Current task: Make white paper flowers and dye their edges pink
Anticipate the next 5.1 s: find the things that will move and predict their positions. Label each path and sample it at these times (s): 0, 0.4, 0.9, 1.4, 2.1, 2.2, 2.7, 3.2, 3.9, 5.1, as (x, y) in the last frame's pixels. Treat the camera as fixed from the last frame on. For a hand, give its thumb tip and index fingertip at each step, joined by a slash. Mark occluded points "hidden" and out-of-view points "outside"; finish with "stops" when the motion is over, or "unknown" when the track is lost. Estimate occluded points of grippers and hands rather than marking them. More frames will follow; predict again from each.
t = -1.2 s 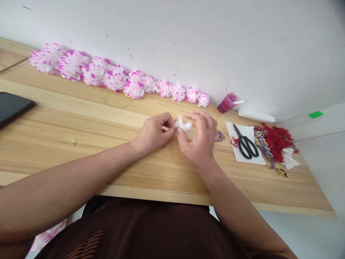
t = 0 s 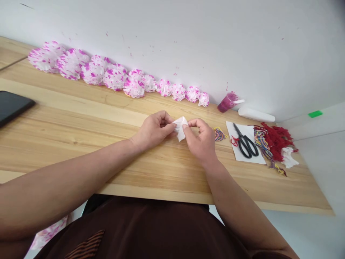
white tissue paper flower: (181, 128) (180, 127) (181, 127) (180, 127) (175, 134) (175, 137) (175, 135) (184, 129) (179, 126) (181, 131)
left hand: (179, 126)/(171, 125) (178, 125)/(170, 124) (183, 124)/(176, 125) (177, 123)/(171, 123) (183, 122)/(175, 123) (185, 125)/(178, 126) (181, 121)/(176, 124) (183, 116)/(182, 119) (176, 135)/(178, 128) (174, 134)/(180, 131)
right hand: (185, 125)/(186, 129) (185, 126)/(186, 129) (184, 126)/(184, 131) (184, 125)/(184, 131) (186, 129)/(185, 116) (183, 132)/(180, 119) (176, 134)/(177, 124) (181, 127)/(184, 121) (184, 125)/(185, 119) (180, 133)/(182, 122)

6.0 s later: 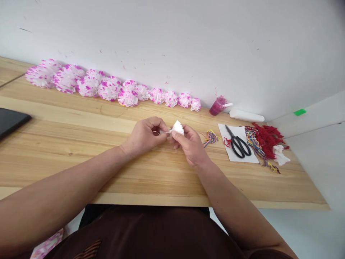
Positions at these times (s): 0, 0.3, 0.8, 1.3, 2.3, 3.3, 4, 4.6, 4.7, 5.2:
white tissue paper flower: (176, 129) (176, 130) (174, 132) (176, 133) (176, 137) (175, 140) (175, 137) (175, 133) stops
left hand: (169, 134)/(165, 134) (169, 136)/(168, 136) (174, 140)/(171, 130) (167, 136)/(169, 139) (173, 124)/(169, 129) (167, 121)/(169, 130) (173, 136)/(167, 142) (175, 131)/(170, 137) (175, 130)/(169, 137) (175, 123)/(171, 137)
right hand: (171, 132)/(173, 130) (173, 132)/(172, 131) (172, 132)/(173, 132) (171, 133)/(171, 131) (177, 130)/(178, 133) (176, 134)/(176, 136) (179, 131)/(180, 127) (173, 137)/(168, 133) (174, 136)/(171, 135) (173, 136)/(173, 138)

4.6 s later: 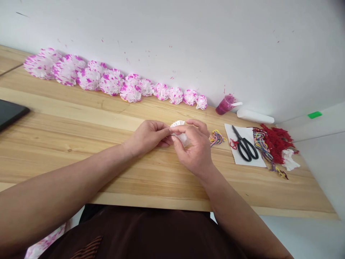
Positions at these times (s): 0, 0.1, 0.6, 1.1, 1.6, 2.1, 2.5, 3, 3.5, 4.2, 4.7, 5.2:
left hand: (180, 131)/(174, 136) (180, 130)/(174, 137) (181, 122)/(175, 137) (179, 124)/(177, 136) (180, 124)/(178, 137) (181, 125)/(177, 138) (180, 135)/(178, 135) (180, 136)/(180, 136) (180, 137)/(179, 136) (178, 138)/(180, 136) stops
right hand: (178, 137)/(173, 132) (178, 136)/(175, 135) (177, 135)/(178, 138) (178, 135)/(178, 137) (180, 135)/(178, 136) (179, 135)/(178, 136) (180, 136)/(178, 136) (181, 135)/(179, 136) (180, 134)/(179, 136) (180, 135)/(178, 135) (179, 135)/(178, 135) (179, 136)/(178, 138)

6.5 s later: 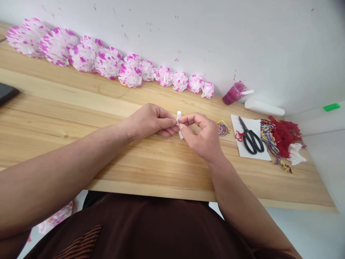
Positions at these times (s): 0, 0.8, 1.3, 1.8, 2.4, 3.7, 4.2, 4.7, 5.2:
left hand: (182, 123)/(179, 128) (183, 126)/(180, 127) (182, 122)/(178, 125) (175, 116)/(173, 118) (186, 122)/(174, 120) (179, 120)/(168, 118) (178, 116)/(165, 117) (181, 117)/(170, 117) (179, 120)/(167, 119)
right hand: (182, 126)/(180, 124) (184, 125)/(183, 127) (182, 121)/(185, 125) (188, 121)/(187, 124) (181, 121)/(182, 123) (185, 120)/(187, 124) (183, 124)/(185, 126) (183, 119)/(187, 124) (179, 122)/(184, 124)

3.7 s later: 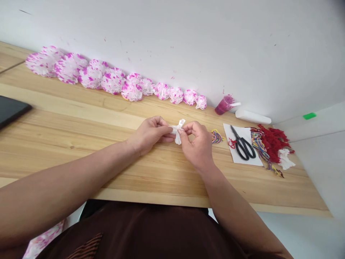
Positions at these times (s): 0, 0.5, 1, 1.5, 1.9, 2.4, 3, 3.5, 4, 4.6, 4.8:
left hand: (175, 130)/(166, 129) (174, 127)/(163, 128) (178, 127)/(168, 128) (176, 130)/(165, 130) (181, 131)/(171, 127) (176, 132)/(166, 130) (177, 129)/(168, 128) (179, 126)/(171, 128) (177, 123)/(167, 125) (178, 121)/(173, 121) (183, 135)/(173, 134)

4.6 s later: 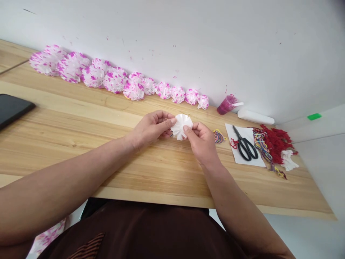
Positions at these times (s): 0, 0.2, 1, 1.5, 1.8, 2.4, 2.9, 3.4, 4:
white tissue paper flower: (182, 126) (183, 125) (188, 123) (187, 123) (183, 124) (185, 123) (183, 123) (183, 137) (180, 126)
left hand: (180, 120)/(174, 121) (185, 134)/(175, 133) (181, 124)/(177, 134) (183, 129)/(178, 133) (180, 126)/(176, 131) (182, 130)/(175, 134) (178, 126)/(176, 129) (180, 135)/(176, 139) (182, 128)/(178, 132)
right hand: (183, 126)/(186, 130) (185, 124)/(187, 129) (190, 122)/(192, 127) (188, 122)/(191, 127) (184, 124)/(188, 129) (186, 123)/(190, 128) (183, 125)/(188, 127) (183, 129)/(185, 118) (182, 130)/(178, 124)

